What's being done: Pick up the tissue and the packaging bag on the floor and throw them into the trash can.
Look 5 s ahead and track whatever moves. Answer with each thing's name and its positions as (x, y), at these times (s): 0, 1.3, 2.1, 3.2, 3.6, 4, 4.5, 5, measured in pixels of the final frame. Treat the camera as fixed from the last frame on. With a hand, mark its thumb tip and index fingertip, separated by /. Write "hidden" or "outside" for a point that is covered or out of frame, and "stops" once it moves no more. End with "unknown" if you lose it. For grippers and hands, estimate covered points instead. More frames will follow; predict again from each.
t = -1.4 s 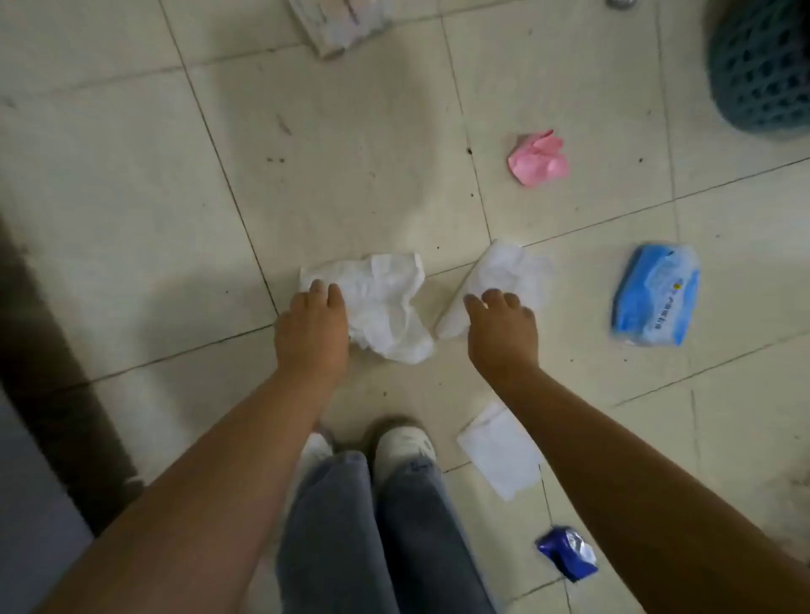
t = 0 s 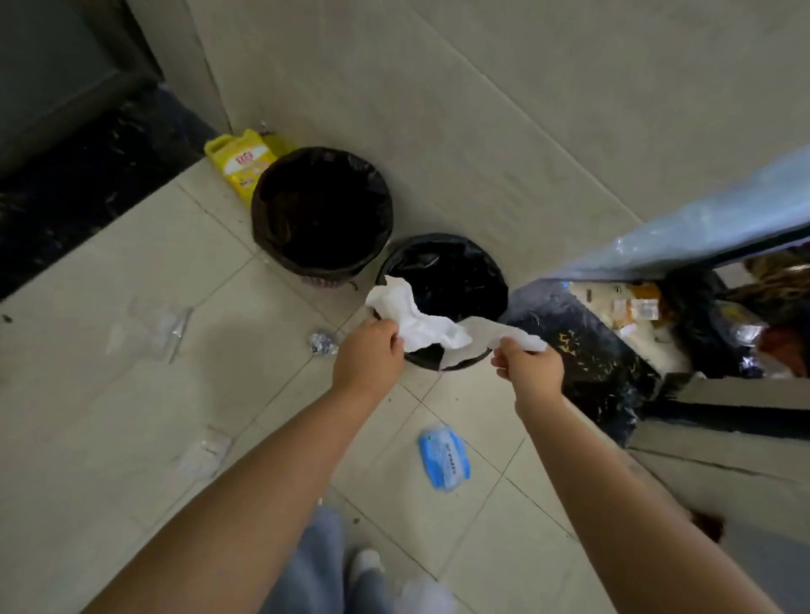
folded white tissue: (487, 338) (424, 307) (424, 307) (424, 307) (424, 307) hidden hidden hidden
flat white tissue sheet: (427, 598) (427, 598) (427, 598) (482, 421) (459, 337) (470, 299) (442, 329) (442, 329)
light blue tissue packaging: (444, 457) (444, 457) (443, 450) (412, 378) (406, 330) (432, 288) (413, 308) (413, 308)
left hand: (394, 333)/(387, 348) (427, 513)/(426, 499) (431, 468)/(435, 455) (421, 389)/(411, 391) (428, 335)/(426, 353) (446, 295)/(461, 300) (426, 400)/(416, 387) outside
right hand: (505, 344)/(498, 343) outside (393, 613)/outside (525, 434)/(513, 430) (534, 319)/(517, 324) (525, 271)/(514, 278) (495, 356)/(481, 339) (437, 525)/(394, 505)

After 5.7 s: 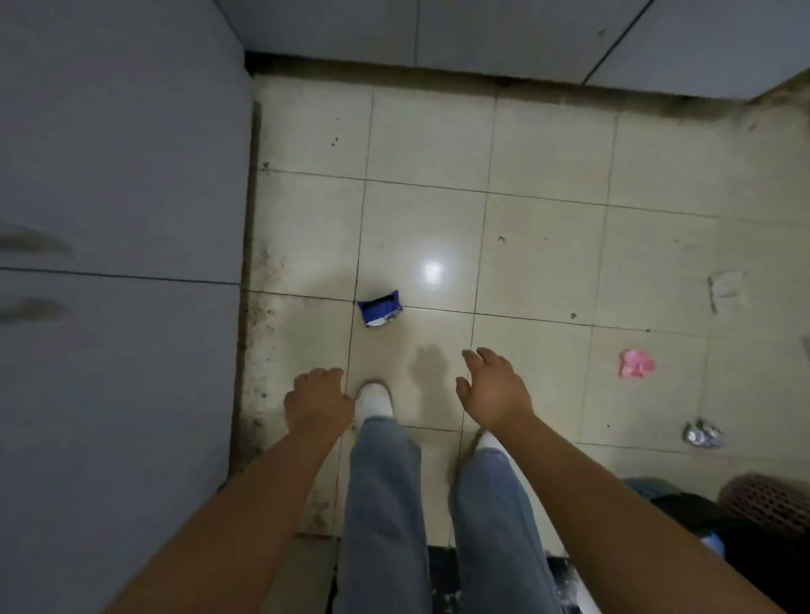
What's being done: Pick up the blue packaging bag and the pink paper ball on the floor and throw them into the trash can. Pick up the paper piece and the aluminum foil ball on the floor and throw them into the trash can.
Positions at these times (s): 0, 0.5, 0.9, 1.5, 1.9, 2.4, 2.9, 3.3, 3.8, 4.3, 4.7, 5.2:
dark blue foil wrapper: (380, 308) (380, 308) (387, 320) (579, 325) (678, 338) (586, 328) (635, 369) (733, 562) (703, 546) stops
pink paper ball: (635, 363) (635, 363) (635, 363) (635, 363) (635, 363) (618, 365) (651, 405) outside (670, 580) stops
left hand: (345, 389)/(336, 365) (370, 326)/(357, 299) (363, 344)/(363, 323) (583, 338)/(582, 303) (711, 366)/(714, 331) (637, 331)/(621, 319) (699, 390)/(700, 379) outside outside outside outside (711, 306)/(730, 298)
right hand: (458, 374)/(462, 345) (403, 320)/(410, 297) (420, 318)/(427, 298) (638, 385)/(661, 378) (750, 428)/(768, 431) (648, 373)/(646, 374) (719, 443)/(701, 438) outside outside outside outside (720, 409)/(727, 431)

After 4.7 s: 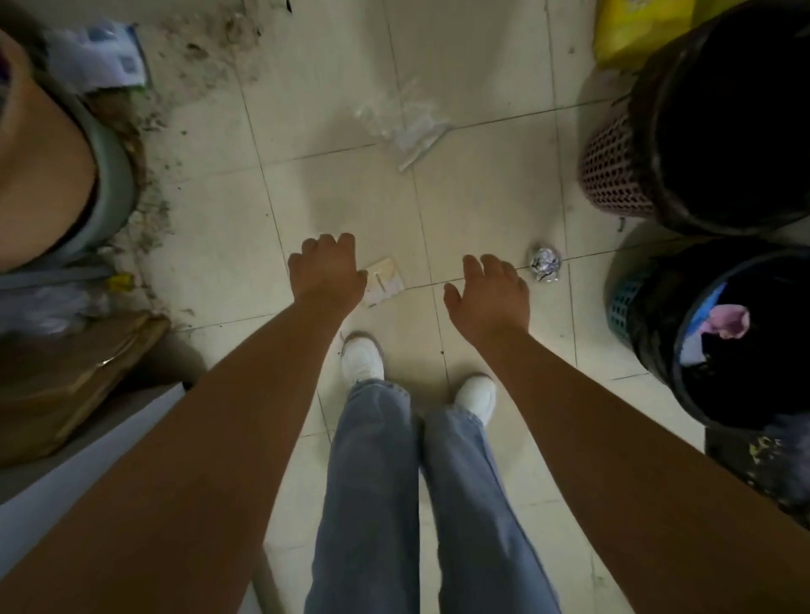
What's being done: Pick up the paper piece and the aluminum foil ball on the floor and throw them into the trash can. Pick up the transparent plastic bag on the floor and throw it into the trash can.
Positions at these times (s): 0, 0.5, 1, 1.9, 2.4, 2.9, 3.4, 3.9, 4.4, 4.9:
small printed paper piece: (381, 280) (381, 280) (396, 286) (772, 336) hidden hidden hidden hidden hidden hidden
aluminum foil ball: (544, 263) (544, 263) (505, 253) outside outside hidden hidden hidden hidden hidden
small transparent zip bag: (405, 125) (405, 125) (405, 125) (405, 125) (405, 125) (405, 125) (405, 125) (397, 144) (390, 171) (440, 149)
left hand: (361, 267)/(341, 241) (394, 298)/(378, 271) (391, 277)/(389, 257) (758, 309)/(734, 302) (690, 255)/(712, 198) (386, 55)/(388, 5) (362, 102)/(358, 79) (368, 118)/(364, 95) (360, 120)/(360, 127) (401, 54)/(416, 61)
right hand: (450, 284)/(468, 255) (511, 270)/(535, 251) (503, 253)/(510, 245) outside (770, 305)/(791, 288) (446, 86)/(475, 83) (421, 113)/(452, 103) (421, 137)/(434, 140) (408, 141)/(434, 148) (475, 93)/(482, 98)

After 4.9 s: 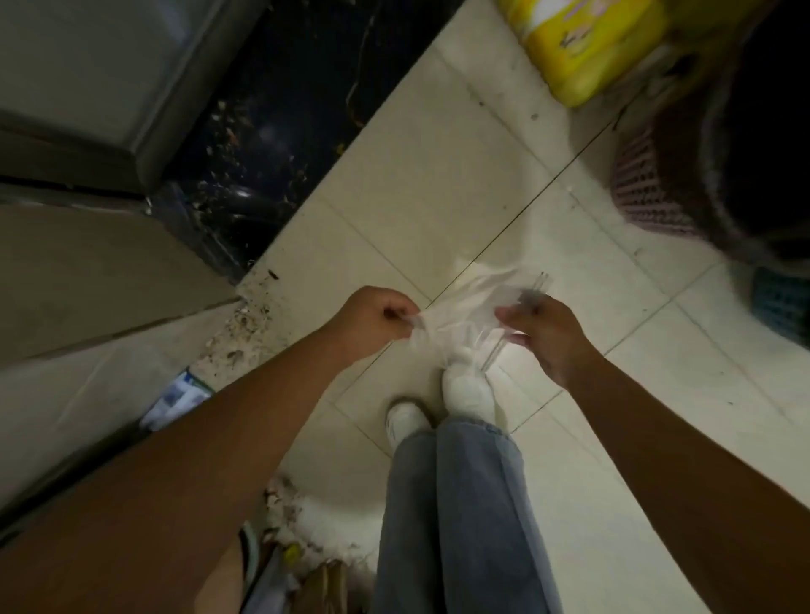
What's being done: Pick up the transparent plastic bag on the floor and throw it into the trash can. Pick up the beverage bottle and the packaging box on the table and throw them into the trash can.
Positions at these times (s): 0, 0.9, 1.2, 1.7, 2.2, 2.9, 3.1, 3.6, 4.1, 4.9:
small transparent zip bag: (475, 317) outside outside stops
left hand: (402, 331)/(417, 320) outside outside unknown
right hand: (493, 312)/(498, 293) outside outside unknown

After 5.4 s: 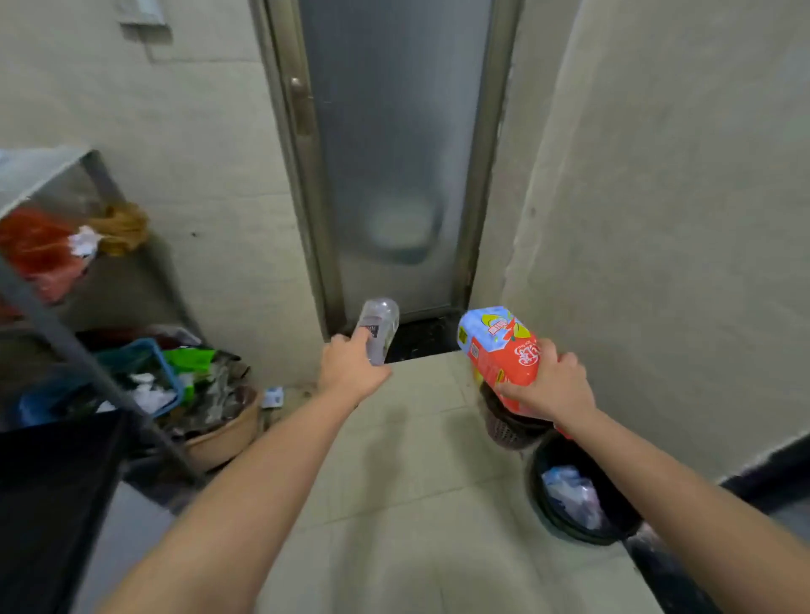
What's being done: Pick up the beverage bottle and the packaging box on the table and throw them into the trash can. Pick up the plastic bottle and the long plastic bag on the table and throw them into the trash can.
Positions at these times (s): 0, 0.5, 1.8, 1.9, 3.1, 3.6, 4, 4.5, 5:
large red and blue labeled bottle: (504, 354) (597, 358) hidden hidden hidden hidden hidden hidden hidden
small clear bottle with pink cap: (376, 328) (533, 328) hidden hidden hidden hidden hidden hidden hidden
left hand: (386, 366)/(370, 342) (535, 344)/(525, 327) (505, 313)/(501, 306) (497, 295)/(493, 285) unknown
right hand: (494, 387)/(537, 349) (582, 345)/(618, 362) (523, 318)/(530, 312) (513, 296)/(518, 289) unknown

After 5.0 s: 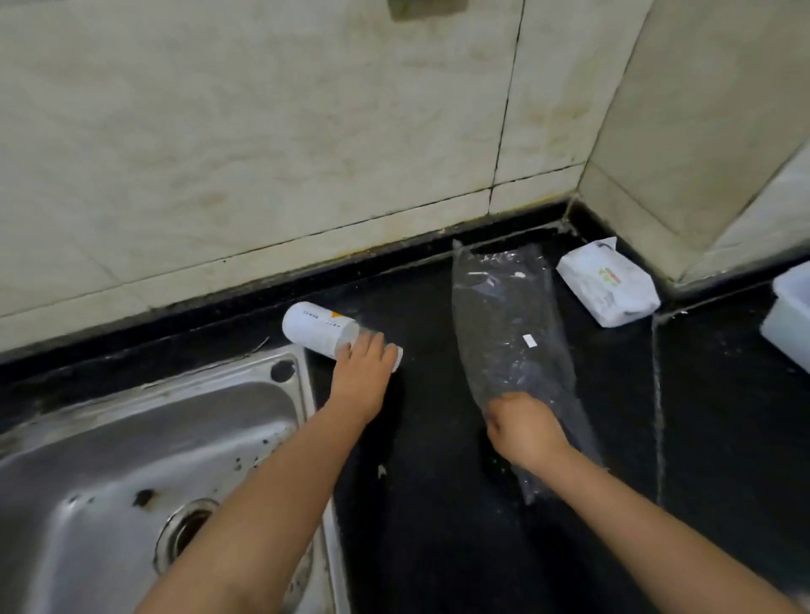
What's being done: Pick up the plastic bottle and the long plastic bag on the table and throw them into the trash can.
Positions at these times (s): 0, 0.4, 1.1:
white labeled plastic bottle: (332, 334) (342, 338) outside
long clear plastic bag: (516, 354) (528, 392) outside
left hand: (374, 377)/(389, 334) (396, 385)/(414, 359) outside
right hand: (496, 410)/(497, 411) (557, 482)/(562, 511) unknown

